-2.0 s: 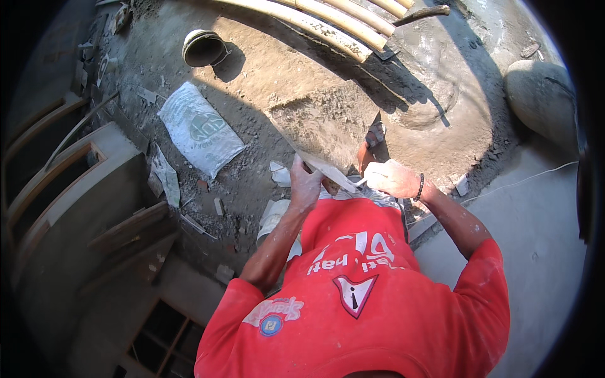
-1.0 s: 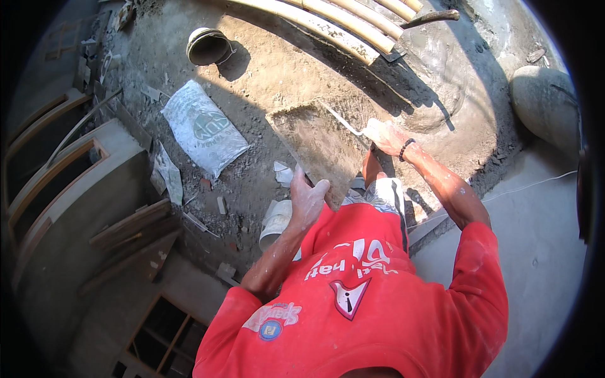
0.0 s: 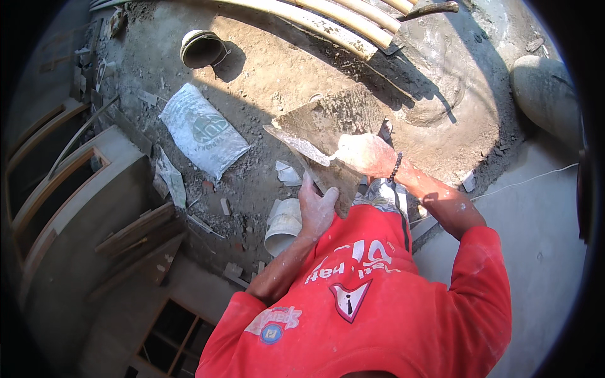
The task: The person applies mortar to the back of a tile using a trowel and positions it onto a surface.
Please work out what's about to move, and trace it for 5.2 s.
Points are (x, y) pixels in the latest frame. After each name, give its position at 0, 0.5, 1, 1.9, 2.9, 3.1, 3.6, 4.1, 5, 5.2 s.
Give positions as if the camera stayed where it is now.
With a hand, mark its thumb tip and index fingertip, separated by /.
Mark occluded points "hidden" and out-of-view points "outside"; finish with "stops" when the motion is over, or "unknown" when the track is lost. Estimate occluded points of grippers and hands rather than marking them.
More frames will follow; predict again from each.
pointed steel trowel with wooden handle: (314, 152) (320, 130) (326, 137) (353, 110) (349, 119) (346, 123) (358, 123) (347, 111) (332, 100) (326, 108)
long mortar-coated tile: (327, 140) (326, 141) (324, 135) (316, 137) (320, 127) (319, 127) (322, 125) (319, 126) stops
left hand: (333, 190)/(327, 169) (330, 189)/(322, 168) (320, 192)/(308, 170) (312, 195)/(298, 172) (310, 187)/(294, 162) (307, 185)/(290, 161) (306, 184)/(289, 158) (303, 184)/(286, 158) (309, 185)/(293, 160) (305, 186)/(288, 161)
right hand: (348, 151)/(343, 147) (346, 140)/(343, 139) (352, 138)/(346, 137) (359, 116)/(361, 118) (360, 128)/(362, 131) (361, 134)/(364, 137) (368, 136)/(368, 137) (356, 122)/(359, 126) (342, 106)/(348, 110) (342, 120)/(344, 123)

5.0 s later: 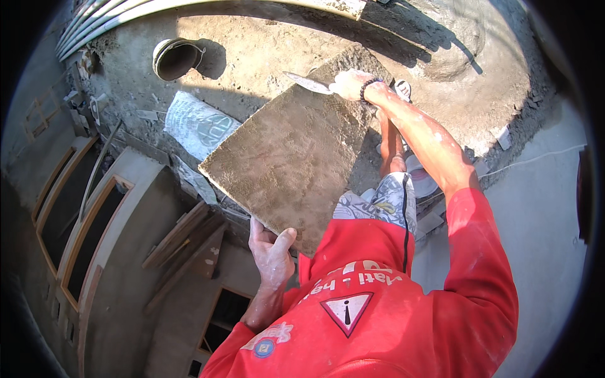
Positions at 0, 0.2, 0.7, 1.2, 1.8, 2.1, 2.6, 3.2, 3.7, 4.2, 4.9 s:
pointed steel trowel with wooden handle: (319, 87) (311, 102) (363, 117) (354, 126) (352, 120) (358, 89) (340, 83) (361, 68) (349, 83) (340, 96) (358, 64)
long mortar-coated tile: (297, 149) (293, 147) (300, 145) (298, 144) (300, 137) (298, 143) (292, 148) (292, 151) (293, 144) stops
left hand: (292, 233)/(270, 201) (288, 232)/(267, 202) (281, 228)/(260, 199) (277, 234)/(253, 206) (273, 236)/(249, 208) (269, 238)/(245, 215) (269, 240)/(247, 221) (265, 247)/(244, 231) (261, 237)/(240, 225) (252, 241)/(231, 229) (254, 241)/(229, 233)
right hand: (332, 91)/(342, 93) (334, 113)/(339, 114) (381, 131)/(386, 132) (372, 131)/(377, 132) (371, 123)/(374, 124) (369, 96)/(375, 99) (352, 88)/(358, 90) (365, 72)/(369, 74) (360, 88)/(362, 89) (355, 100)/(356, 100) (366, 66)/(368, 67)

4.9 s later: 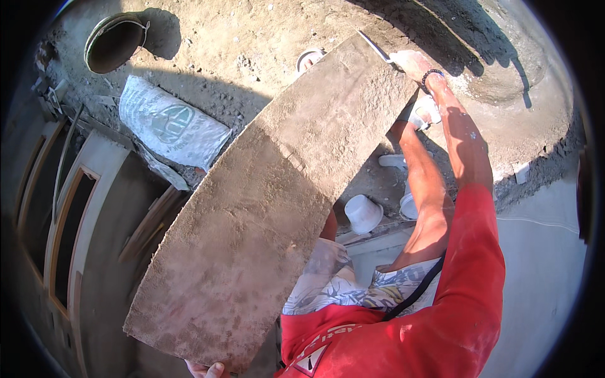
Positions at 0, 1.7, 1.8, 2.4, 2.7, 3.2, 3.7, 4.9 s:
pointed steel trowel with wooden handle: (381, 53) (375, 115) (363, 145) (337, 274) (377, 172) (415, 81) (419, 82) (319, 188)
long mortar-coated tile: (269, 189) (260, 193) (260, 194) (258, 202) (256, 196) (262, 181) (260, 179) (257, 195)
left hand: (220, 365)/(189, 339) outside/(185, 349) outside/(185, 349) outside/(189, 356) outside/(185, 357) outside/(178, 358) outside/(172, 352) (218, 374)/(184, 343)
right hand: (395, 60)/(395, 61) (398, 132)/(403, 132) (394, 163)/(399, 159) (379, 273)/(391, 264) (400, 186)/(405, 181) (428, 91)/(431, 94) (431, 95)/(432, 95) (357, 181)/(367, 171)

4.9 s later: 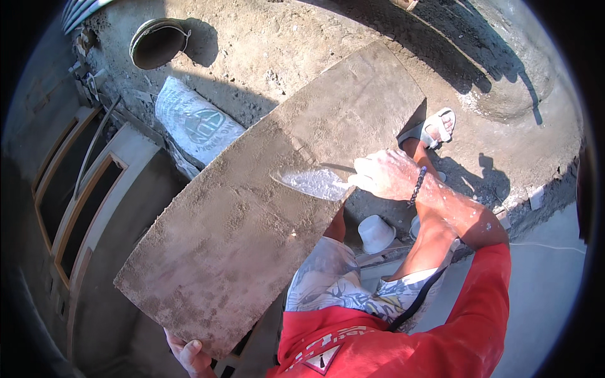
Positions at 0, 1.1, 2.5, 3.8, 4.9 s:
pointed steel trowel with wooden handle: (323, 184) (509, 203) hidden (262, 274) (249, 201)
long mortar-coated tile: (271, 192) (181, 341) (264, 357) (409, 244) (409, 244)
left hand: (198, 343)/(174, 310) (199, 361)/(186, 341) (269, 363)/(273, 357) (401, 315)/(403, 317) (316, 271)/(323, 265)
right hand: (358, 180)/(369, 173) (512, 213)/(514, 222) (235, 215)/(243, 212) (262, 280)/(263, 279) (276, 219)/(284, 213)

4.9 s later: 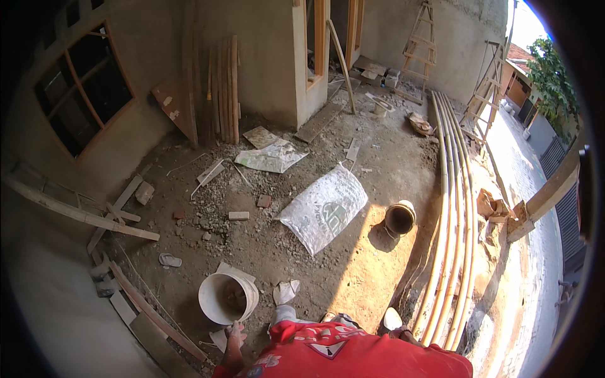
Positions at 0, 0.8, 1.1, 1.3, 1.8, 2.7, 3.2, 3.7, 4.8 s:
pointed steel trowel with wooden handle: (392, 320) (400, 260) (396, 235) (406, 208) (421, 155) (393, 121) (403, 101) (399, 106) (423, 95)
left hand: (235, 322)/(237, 324) (275, 221)/(270, 220) (313, 175)/(308, 177) (330, 173)/(324, 177) (332, 164)/(331, 166) (334, 119)/(331, 122) (340, 93)/(338, 95) (345, 89)/(344, 92) (378, 85)/(377, 88)
right hand: (387, 328)/(389, 331) (393, 273)/(393, 275) (396, 237)/(397, 239) (405, 213)/(405, 215) (422, 161)/(421, 164) (395, 125)/(395, 126) (402, 104)/(403, 105) (396, 107)/(397, 108) (424, 96)/(424, 97)

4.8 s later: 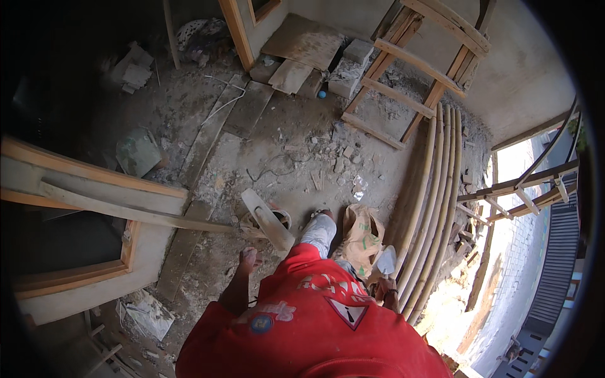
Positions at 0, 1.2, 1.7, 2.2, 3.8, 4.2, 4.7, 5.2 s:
pointed steel trowel with wooden handle: (386, 264) (360, 123) (333, 53) (322, 73) (313, 80) (315, 83) (343, 94) (348, 112)
long pale gray tile: (290, 76) (290, 76) (290, 76) (290, 76) (292, 74) (294, 78) (316, 86) (320, 102)
left hand: (255, 250)/(255, 248) (257, 97)/(258, 101) (255, 62)/(255, 68) (279, 57)/(278, 64) (274, 54)/(276, 59) (274, 51)/(276, 56) (273, 50)/(277, 54) (274, 58)/(276, 62)
right hand: (379, 278)/(379, 279) (364, 137)/(365, 139) (334, 60)/(335, 62) (315, 74)/(315, 79) (313, 78)/(313, 79) (314, 80)/(315, 82) (336, 95)/(336, 100) (338, 111)/(339, 116)

